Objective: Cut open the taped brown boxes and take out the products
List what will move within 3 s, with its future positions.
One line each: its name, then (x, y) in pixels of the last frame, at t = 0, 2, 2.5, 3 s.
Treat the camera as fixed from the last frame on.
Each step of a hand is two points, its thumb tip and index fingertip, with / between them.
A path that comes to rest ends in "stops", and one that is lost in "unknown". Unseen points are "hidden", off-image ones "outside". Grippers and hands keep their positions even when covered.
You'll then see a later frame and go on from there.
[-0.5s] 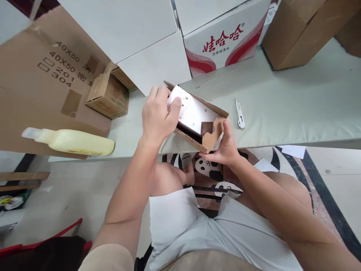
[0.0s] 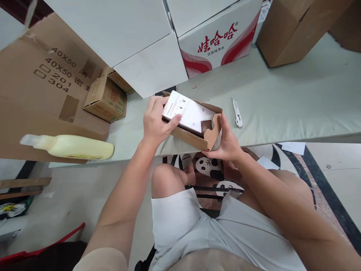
white Super Meal product box: (189, 115) (164, 140) (188, 167) (182, 108)
open plain brown cardboard box: (199, 133) (236, 82) stops
left hand: (181, 117)/(172, 101) (136, 146)/(142, 124) (162, 145)/(163, 129) (167, 124)/(165, 114)
right hand: (202, 154)/(222, 114) (228, 143)/(244, 117) unknown

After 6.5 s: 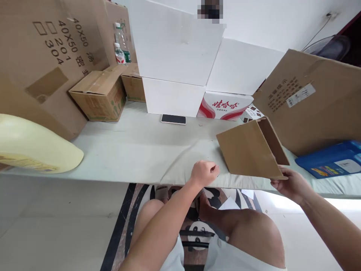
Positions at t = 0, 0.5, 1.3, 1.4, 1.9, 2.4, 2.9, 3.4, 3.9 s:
open plain brown cardboard box: hidden hidden (255, 117) (256, 116) (235, 119) stops
taped brown box with green print: (99, 95) (99, 95) (99, 95) (99, 95) (99, 95) (99, 95) (105, 101) (113, 111) (194, 140)
left hand: (216, 168)/(209, 175) (217, 160)/(209, 165) (205, 141)/(199, 148) (205, 141)/(199, 148) (191, 140)/(186, 148) (151, 140)/(151, 147) (140, 140)/(137, 147) (106, 150)/(106, 148) (163, 132)/(166, 128)

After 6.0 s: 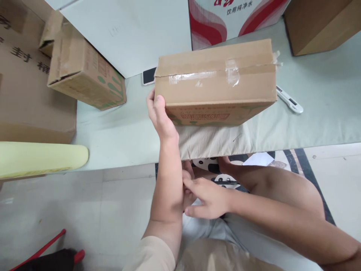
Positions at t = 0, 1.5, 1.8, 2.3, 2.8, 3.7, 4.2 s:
taped brown box with green print: (215, 83) (221, 89) (216, 93) (215, 106) (221, 110) (208, 110) (209, 116)
white utility knife: (289, 100) hidden hidden hidden hidden (276, 77) hidden
left hand: (153, 93)/(161, 94) (165, 104)/(161, 98) (157, 111)/(154, 106) (156, 115)/(156, 118) (153, 122)/(155, 131) (164, 128)/(156, 102) (166, 131)/(161, 106)

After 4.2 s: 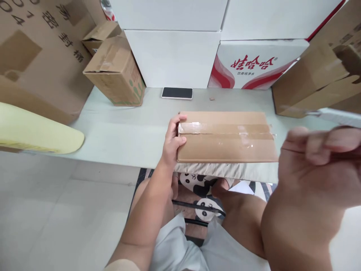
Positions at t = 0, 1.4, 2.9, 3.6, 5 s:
white utility knife: hidden (237, 159) (297, 151) (301, 160) (300, 162)
left hand: (187, 140)/(184, 119) (188, 141)/(187, 121) (188, 140)/(186, 120) (187, 140)/(185, 120) (199, 138)/(193, 126)

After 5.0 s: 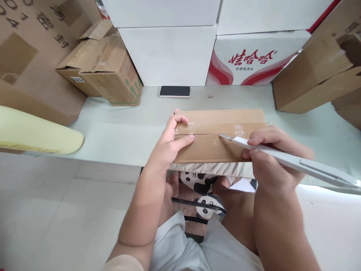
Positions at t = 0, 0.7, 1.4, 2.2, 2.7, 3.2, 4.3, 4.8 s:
white utility knife: (293, 160) (303, 149) (314, 136) (332, 142) (329, 141) (327, 141) (322, 127) (329, 127)

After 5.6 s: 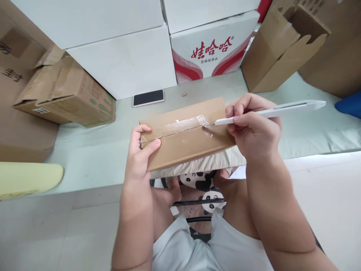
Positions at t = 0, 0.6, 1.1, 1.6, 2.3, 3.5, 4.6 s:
taped brown box with green print: (187, 133) (187, 133) (186, 133) (186, 133) (183, 134) (193, 144) (193, 143)
white utility knife: (270, 112) (267, 107) (275, 107) (272, 107) (259, 109) (270, 135) (278, 135)
right hand: (233, 120)/(240, 121) (229, 107)/(240, 118) (236, 111)/(246, 117) (231, 107)/(242, 118) (212, 113)/(227, 119) (245, 113)/(247, 140) (257, 107)/(238, 143)

